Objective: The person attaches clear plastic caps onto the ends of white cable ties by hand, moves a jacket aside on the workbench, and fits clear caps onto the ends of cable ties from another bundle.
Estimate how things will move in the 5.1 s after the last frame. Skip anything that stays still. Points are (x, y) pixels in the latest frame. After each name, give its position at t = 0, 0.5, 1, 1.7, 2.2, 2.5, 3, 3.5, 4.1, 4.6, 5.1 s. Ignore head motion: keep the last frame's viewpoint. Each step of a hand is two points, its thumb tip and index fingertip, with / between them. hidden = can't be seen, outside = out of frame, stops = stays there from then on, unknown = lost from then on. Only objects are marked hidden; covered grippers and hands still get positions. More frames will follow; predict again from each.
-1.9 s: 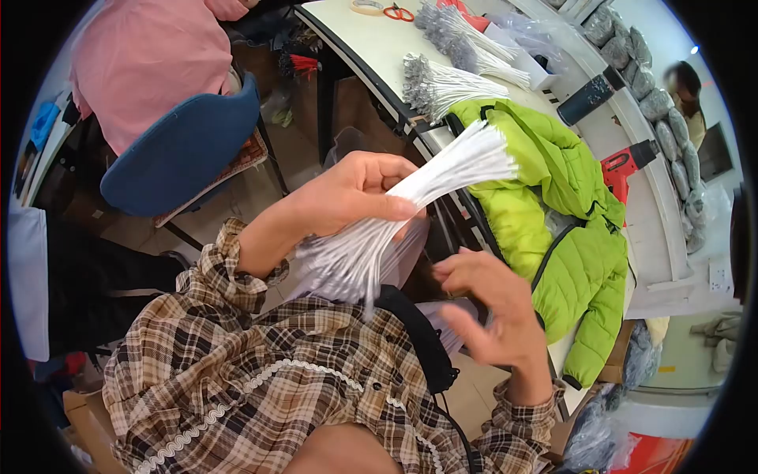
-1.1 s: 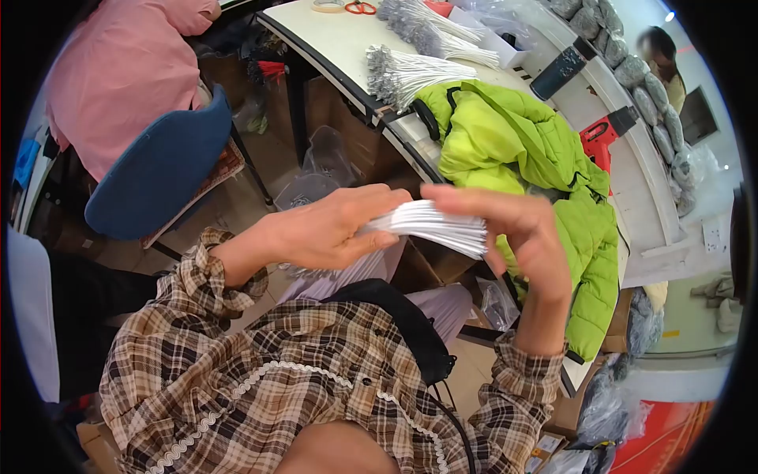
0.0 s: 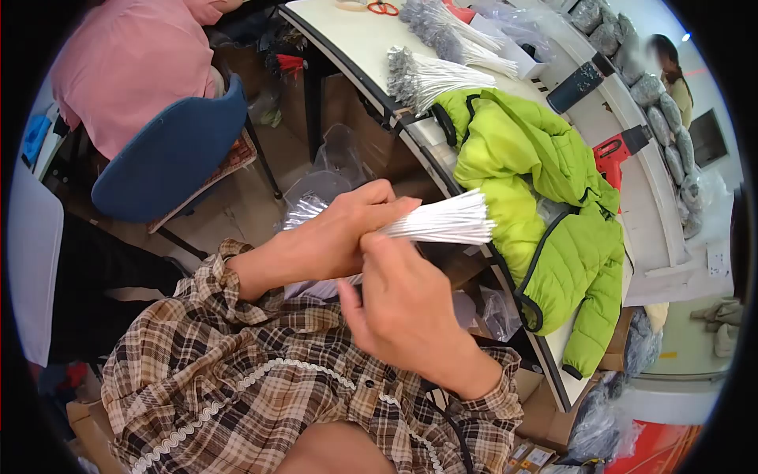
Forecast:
bundle of white cable ties: (397, 228) (403, 8) (471, 30) (460, 22) stops
bundle of white cable ties: (436, 82) (436, 82) (436, 82) (436, 99) (441, 86) (438, 57) (489, 87) (481, 138) (447, 162) (393, 120) (399, 93)
left hand: (379, 243)/(409, 201) (429, 8)/outside (489, 51)/(498, 40) (471, 95)/(467, 87) (483, 89)/(473, 88) (482, 52)/(475, 54) (543, 91)/(533, 89) (524, 143)/(525, 139) (480, 171)/(476, 166) (422, 116)/(419, 112) (430, 78)/(423, 78)
right hand: (355, 288)/(361, 255) (546, 232)/(554, 212) (548, 215)/(548, 209) (542, 215)/(543, 208) unknown

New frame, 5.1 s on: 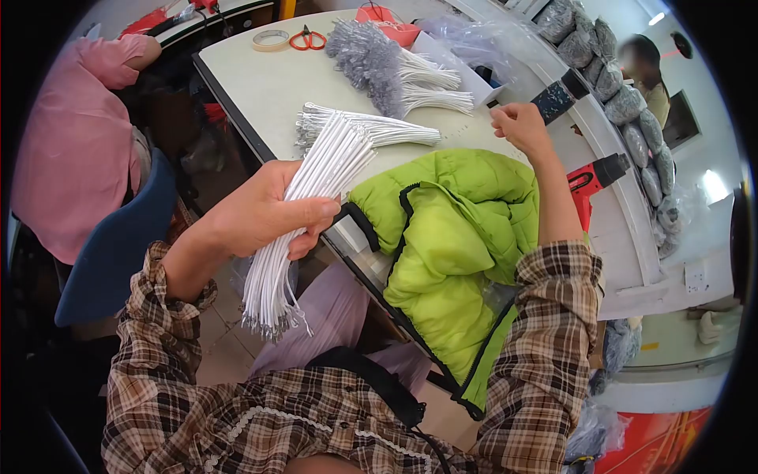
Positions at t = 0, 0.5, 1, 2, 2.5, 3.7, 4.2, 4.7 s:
bundle of white cable ties: (306, 211) (308, 187) (378, 179) (385, 174) (373, 147) (382, 136) (427, 137) (360, 319)
lime green puffer jacket: (456, 249) (458, 256) (481, 285) (471, 288) stops
left hand: (333, 212)/(324, 210) (341, 170)/(331, 176) (426, 162)/(418, 167) (391, 175)/(375, 170) (392, 149)/(379, 150) (394, 142)/(387, 151) (443, 143)/(442, 153) (371, 329)/(378, 341)
right hand: (492, 120)/(491, 125) (409, 156)/(429, 169) (450, 241)/(460, 238) (462, 211)/(462, 205) (462, 223)/(463, 215) (411, 177)/(401, 161) (495, 94)/(457, 89) (365, 249)/(344, 234)

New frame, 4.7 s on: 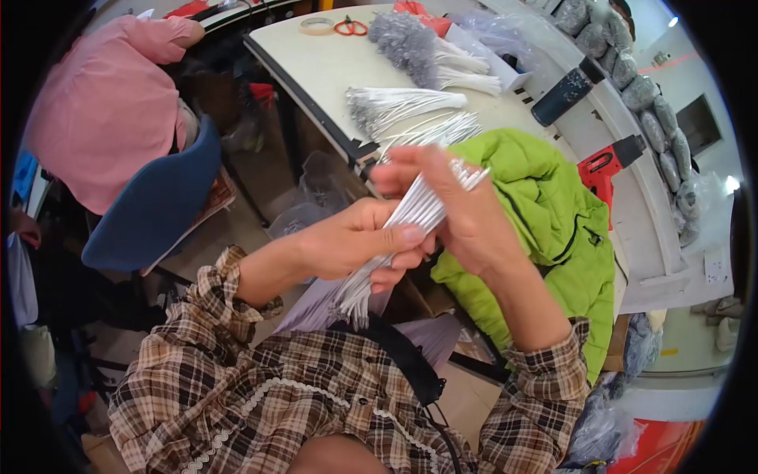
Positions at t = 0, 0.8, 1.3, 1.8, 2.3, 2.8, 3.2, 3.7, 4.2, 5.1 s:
bundle of white cable ties: (409, 225) (508, 299) (471, 226) (487, 303) (453, 348) (482, 270) stops
left hand: (418, 234)/(424, 251) (545, 298)/(542, 302) (509, 188)/(502, 201) (513, 309)/(502, 320) (482, 345)/(480, 354) (496, 276)/(495, 283) (492, 284)/(492, 285) (489, 288)/(490, 286) stops
right hand: (418, 153)/(396, 155) (546, 289)/(546, 289) (549, 269)/(559, 269) (551, 265)/(558, 236) (483, 317)/(499, 317) (541, 255)/(539, 249) (546, 270)/(544, 266) (544, 276)/(543, 272) (542, 276)/(541, 273) (541, 280)/(539, 278)

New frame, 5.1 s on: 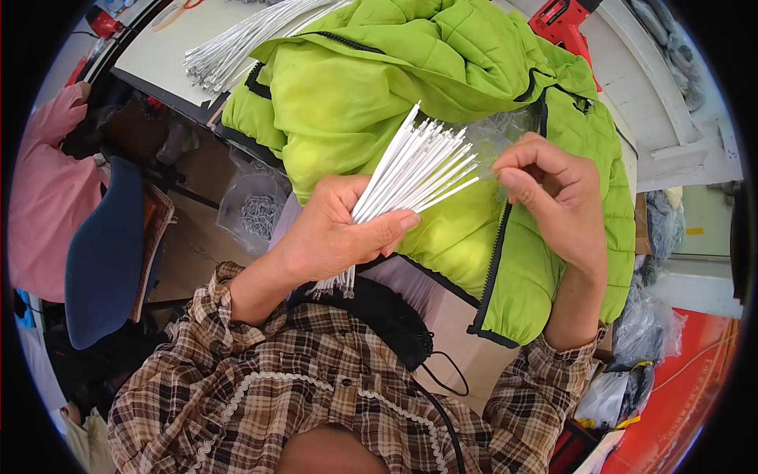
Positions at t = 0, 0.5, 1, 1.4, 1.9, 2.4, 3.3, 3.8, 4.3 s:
bundle of white cable ties: (388, 201) (376, 197) (354, 194) (360, 198) stops
lime green puffer jacket: (444, 140) (444, 140) (439, 132) (427, 139) stops
left hand: (407, 220)/(406, 222) (405, 207)/(402, 210) (375, 209)/(375, 212) (386, 221)/(388, 219) (386, 225)/(389, 225) (386, 223)/(389, 223) (387, 218)/(392, 223) unknown
right hand: (499, 180)/(496, 179) (518, 114)/(511, 119) (463, 122)/(458, 113) (481, 136)/(477, 122) (490, 150)/(482, 136) (473, 147)/(469, 142) (492, 153)/(486, 139) (488, 156)/(480, 140) (467, 144)/(470, 136)

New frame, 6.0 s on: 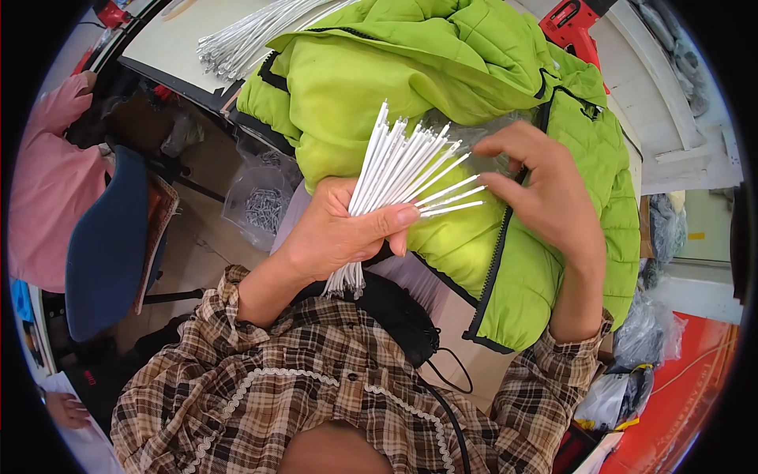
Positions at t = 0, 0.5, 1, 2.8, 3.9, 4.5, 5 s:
right hand: (491, 163)/(489, 161) (503, 134)/(497, 132) (485, 157)/(482, 162) (488, 147)/(485, 129) (477, 152)/(470, 139) (496, 158)/(488, 153) (478, 178)/(468, 172)

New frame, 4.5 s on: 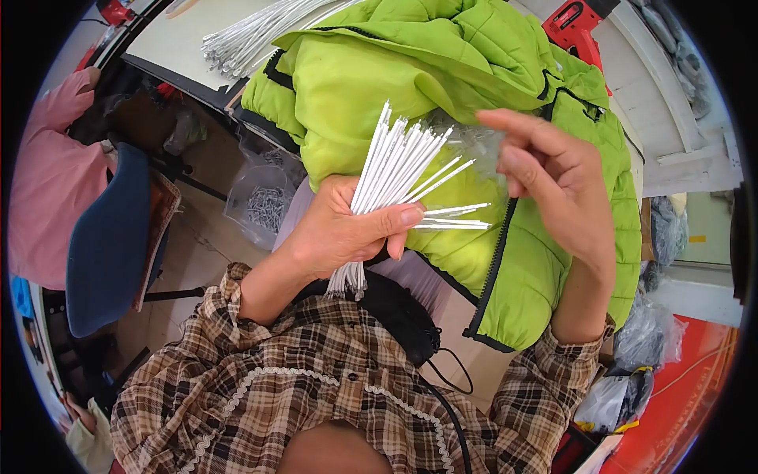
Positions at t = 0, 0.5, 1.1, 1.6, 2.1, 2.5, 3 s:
right hand: (500, 156)/(492, 151) (482, 176)/(472, 170) (464, 164)/(458, 159) (493, 165)/(472, 150) (467, 195)/(445, 188) (476, 177)/(460, 161) (488, 148)/(485, 138)

